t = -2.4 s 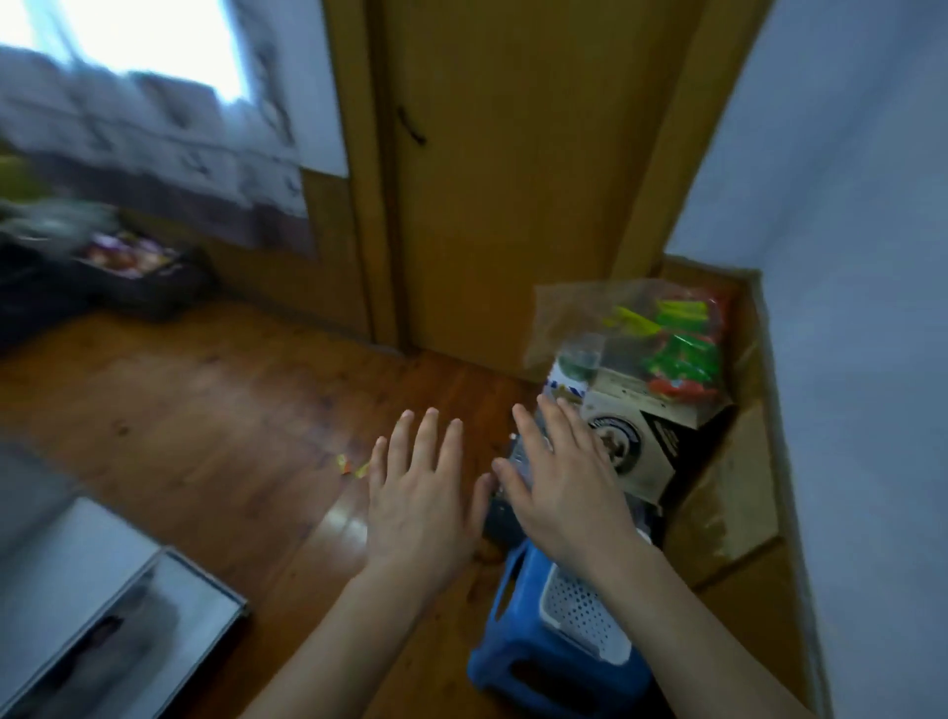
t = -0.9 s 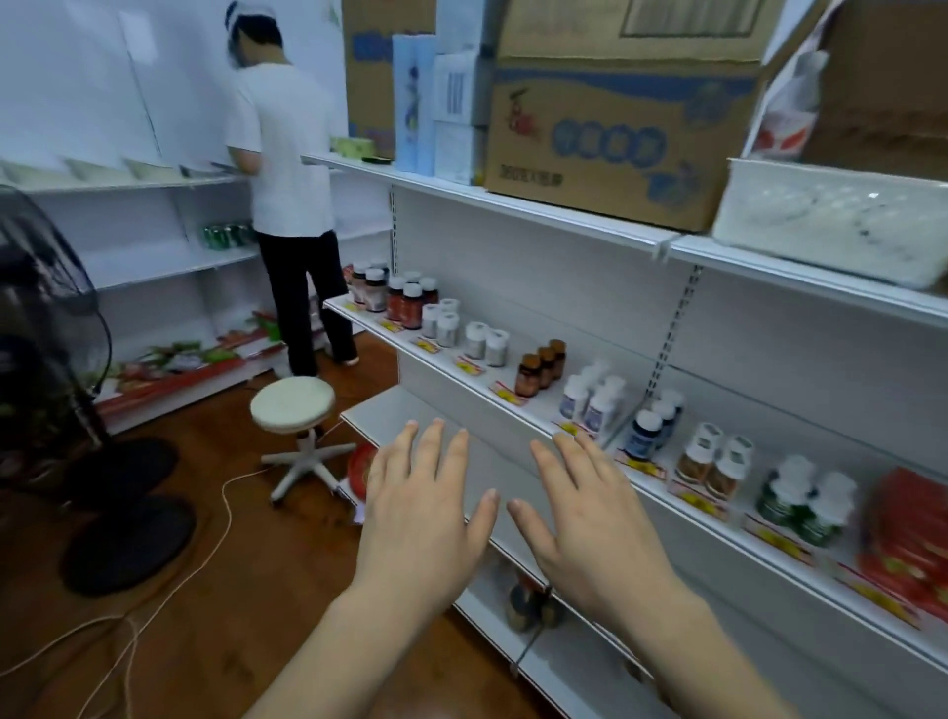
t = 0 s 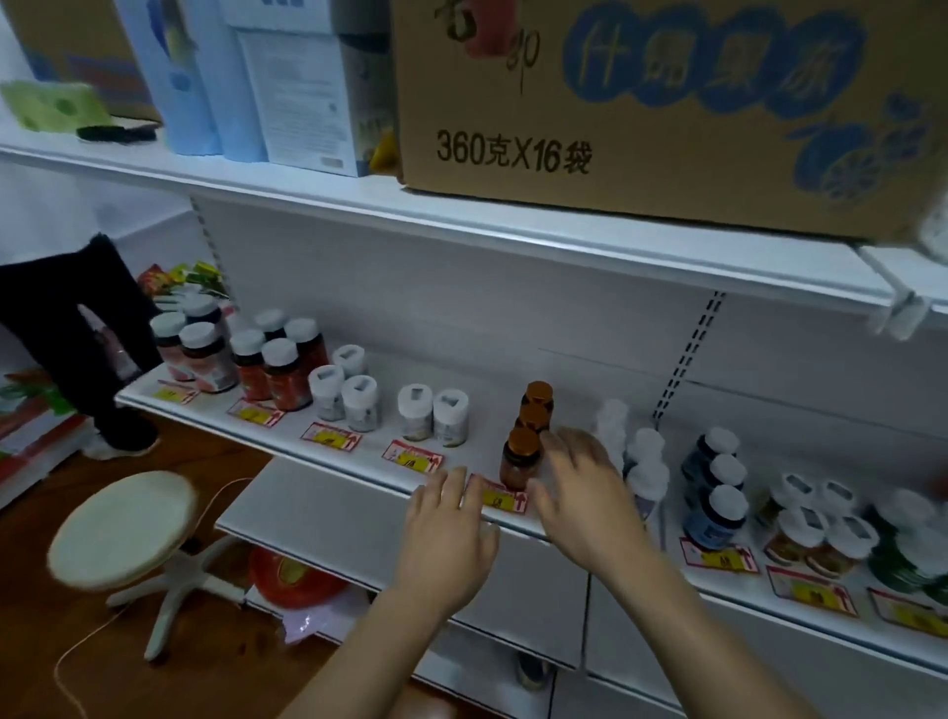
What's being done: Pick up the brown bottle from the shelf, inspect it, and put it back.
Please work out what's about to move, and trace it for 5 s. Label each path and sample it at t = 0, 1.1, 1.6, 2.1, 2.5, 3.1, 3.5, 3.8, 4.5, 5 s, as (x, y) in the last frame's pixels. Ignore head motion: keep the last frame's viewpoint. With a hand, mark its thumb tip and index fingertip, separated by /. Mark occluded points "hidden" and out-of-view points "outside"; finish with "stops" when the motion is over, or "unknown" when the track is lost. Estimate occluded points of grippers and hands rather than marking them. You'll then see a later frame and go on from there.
brown bottle with orange cap: (520, 458) (521, 422) (523, 413) (514, 405) (519, 393) (516, 385) (515, 387) (514, 390) (521, 404) (534, 402)
left hand: (490, 536)/(473, 497) (485, 438)/(499, 438) (473, 414)/(483, 419) (466, 399)/(476, 399) (469, 389)/(483, 397) (474, 381)/(480, 386) (473, 383)/(480, 389) (474, 388)/(480, 390) (492, 406)/(513, 412) (493, 400)/(492, 387)
right hand: (534, 484)/(546, 441) (537, 402)/(543, 385) (555, 412)/(555, 387) (550, 402)/(552, 385) (550, 396)/(555, 370) (552, 393)/(557, 368) (548, 395)/(553, 366) (548, 395)/(552, 372) (494, 408)/(536, 355) (563, 407)/(564, 385)

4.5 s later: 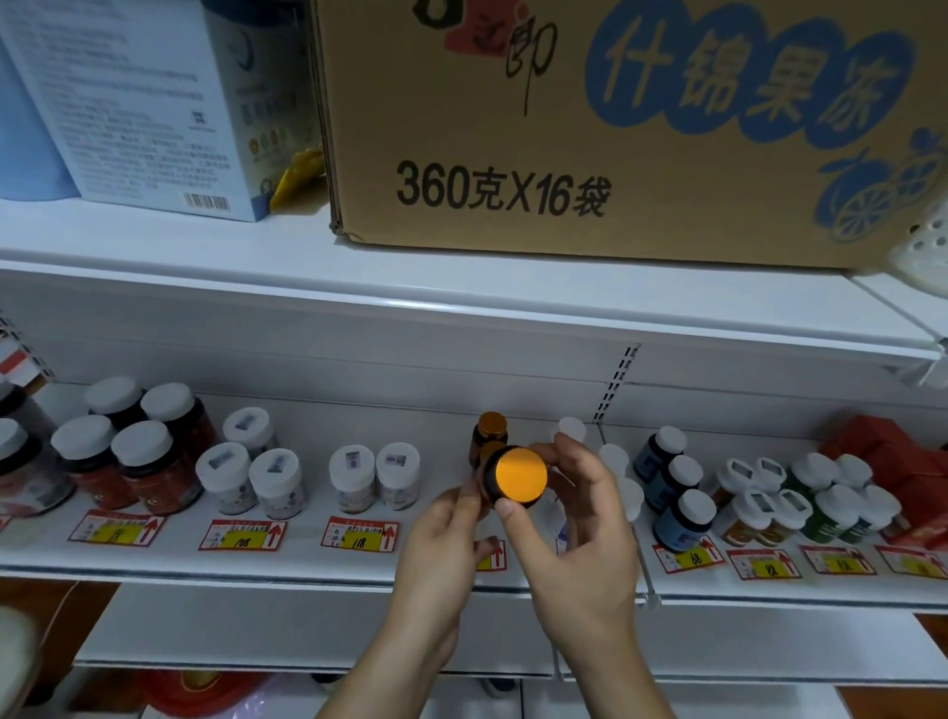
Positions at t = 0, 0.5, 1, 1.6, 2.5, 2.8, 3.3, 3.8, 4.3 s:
brown bottle with orange cap: (511, 474) (525, 467) (515, 476) (494, 508) (485, 508) (493, 508) stops
brown bottle with orange cap: (487, 461) (487, 461) (487, 461) (487, 461) (487, 461) (486, 461) (484, 454) (507, 437) (535, 447)
left hand: (475, 481)/(498, 481) (482, 481)/(477, 465) (506, 497)/(471, 445) (485, 556)/(466, 500) (460, 594)/(458, 592) (462, 590)/(459, 588) (464, 562)/(466, 535) (478, 466)/(489, 459) (485, 466)/(489, 451)
right hand: (496, 501)/(551, 439) (566, 474)/(566, 450) (566, 486)/(559, 460) (515, 501)/(512, 476) (500, 486)/(497, 470) (493, 448)/(500, 464) (495, 438)/(500, 445) (542, 410)/(539, 401) (575, 456)/(579, 423)

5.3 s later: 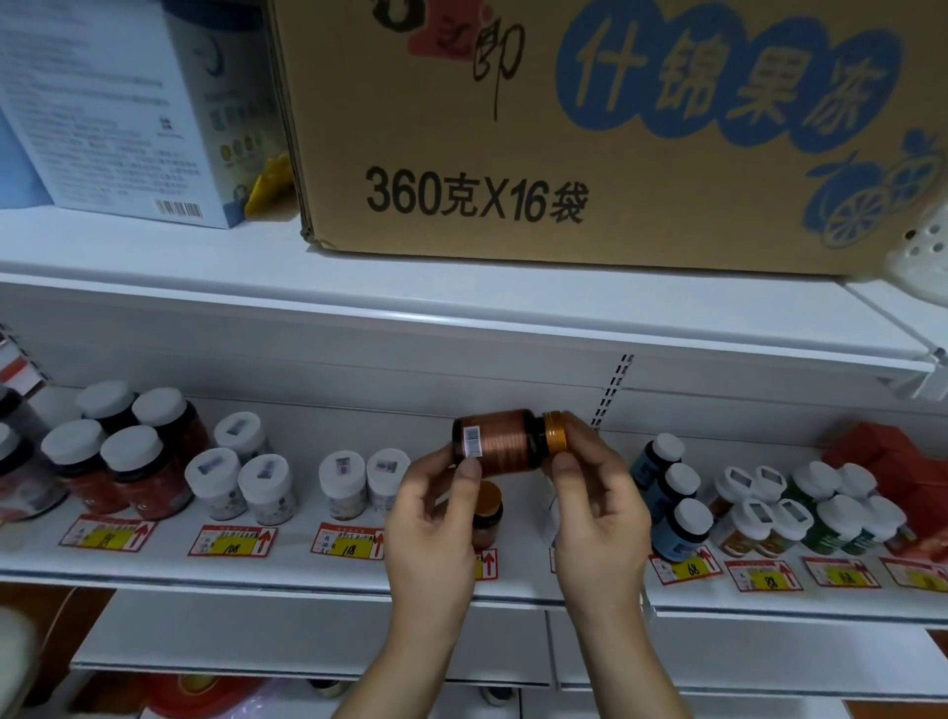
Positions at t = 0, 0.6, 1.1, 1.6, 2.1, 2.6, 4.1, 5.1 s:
brown bottle with orange cap: (508, 442) (496, 438) (493, 438) (499, 448) (499, 457) (499, 454) (481, 461) (487, 475)
left hand: (467, 461)/(465, 446) (452, 443)/(461, 432) (450, 451)/(456, 440) (446, 458)/(467, 451) (455, 468)/(478, 468) (495, 475)/(458, 439) (466, 577)/(452, 565) (462, 577)/(455, 566)
right hand: (559, 450)/(563, 423) (546, 442)/(552, 420) (540, 446)/(544, 420) (509, 471)/(552, 423) (501, 476)/(539, 433) (545, 470)/(529, 455) (495, 454)/(493, 450) (496, 442)/(494, 439)

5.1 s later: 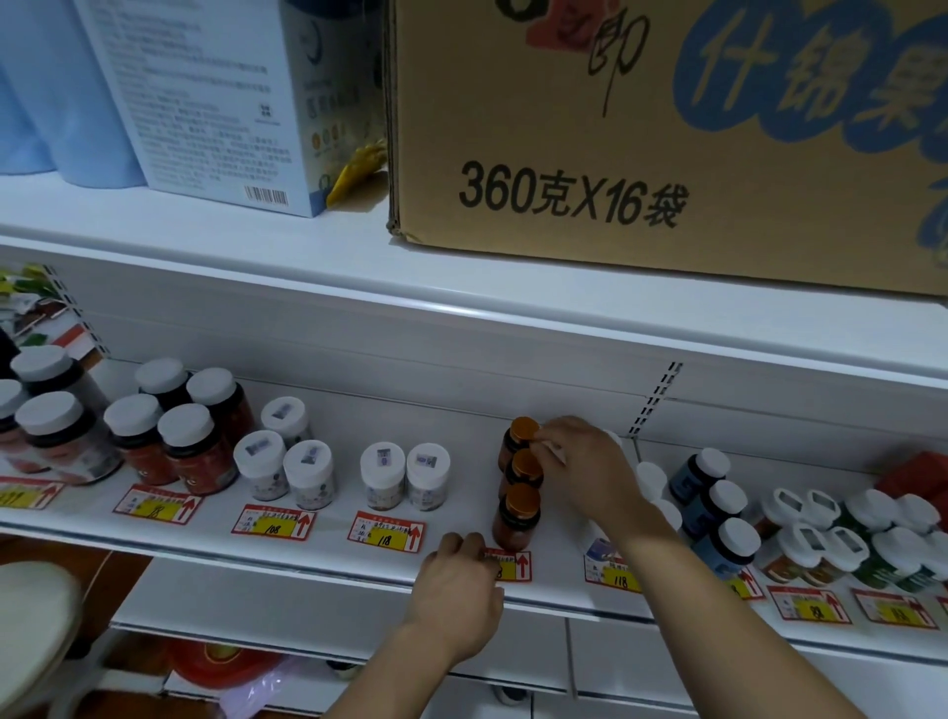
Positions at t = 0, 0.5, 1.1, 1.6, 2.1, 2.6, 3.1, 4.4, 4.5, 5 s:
brown bottle with orange cap: (518, 436) (516, 437) (539, 445) (570, 467) (563, 465) (560, 464) (559, 457) (542, 452) (541, 454) (542, 465)
left hand: (496, 578)/(487, 565) (496, 576)/(491, 561) (505, 473)/(517, 467) (521, 476)/(519, 464) (514, 481)/(515, 462) (510, 470)/(510, 459) (504, 461)/(514, 461) (491, 452)/(496, 452) (489, 450)/(498, 446) (503, 476)/(532, 483)
right hand: (537, 445)/(534, 441) (520, 420)/(525, 425) (577, 427)/(577, 420) (619, 475)/(622, 452) (611, 470)/(610, 447) (606, 474)/(609, 444) (608, 469)/(614, 436) (593, 460)/(593, 431) (592, 460)/(595, 433) (542, 491)/(588, 437)

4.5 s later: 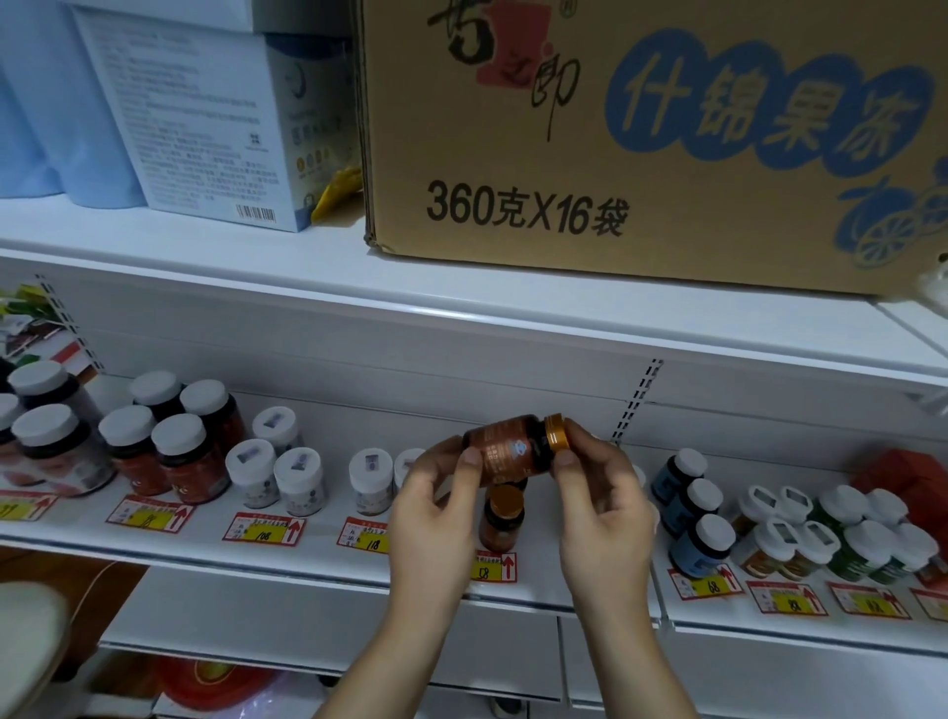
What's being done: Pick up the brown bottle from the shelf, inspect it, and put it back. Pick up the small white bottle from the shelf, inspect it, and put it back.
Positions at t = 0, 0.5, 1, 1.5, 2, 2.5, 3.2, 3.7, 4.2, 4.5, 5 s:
brown bottle with orange cap: (514, 448) (515, 459) (525, 446) (520, 454) (514, 410) (505, 440) stops
small white bottle with blue label: (583, 538) (583, 538) (583, 538) (583, 538) (583, 538) (583, 538) (583, 538) (583, 538) (599, 526) (623, 522) (637, 526)
left hand: (467, 447)/(476, 443) (482, 473)/(509, 479) (494, 464)/(476, 439) (497, 479)/(471, 420) (487, 528)/(474, 488) (483, 569)/(469, 543) (470, 572)/(467, 550) (570, 644)/(558, 610) (580, 576)/(575, 576) (590, 556)/(592, 546) (598, 556)/(591, 543)
right hand: (563, 454)/(565, 428) (516, 483)/(555, 429) (573, 461)/(559, 446) (569, 457)/(560, 441) (532, 399)/(536, 387) (511, 435)/(509, 425) (561, 445)/(547, 430) (609, 526)/(610, 521) (618, 517)/(623, 510) (664, 512)/(662, 491) (685, 529)/(689, 501)

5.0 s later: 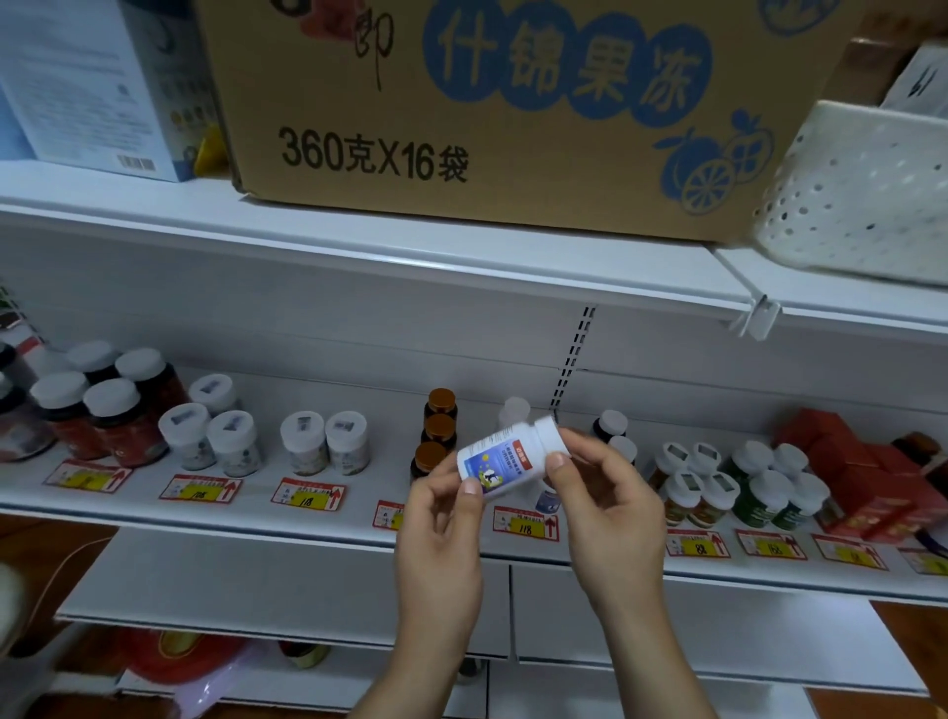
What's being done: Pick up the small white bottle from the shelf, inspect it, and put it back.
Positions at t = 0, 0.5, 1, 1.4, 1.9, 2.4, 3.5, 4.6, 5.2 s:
small white bottle with blue label: (511, 455) (477, 438) (487, 428) (480, 422) (478, 426) (489, 428) (506, 434) (505, 466) (509, 488)
left hand: (470, 480)/(473, 473) (440, 460)/(437, 439) (453, 450)/(448, 433) (441, 447)/(436, 426) (441, 441)/(445, 442) (445, 436)/(459, 442) (458, 439)/(476, 441) (505, 499)/(490, 446) (514, 561)/(506, 514)
right hand: (556, 458)/(557, 432) (527, 443)/(528, 423) (531, 440)/(536, 413) (527, 438)/(529, 410) (526, 433)/(530, 405) (536, 429)/(539, 413) (537, 441)/(546, 412) (541, 446)/(539, 434) (518, 480)/(521, 472)

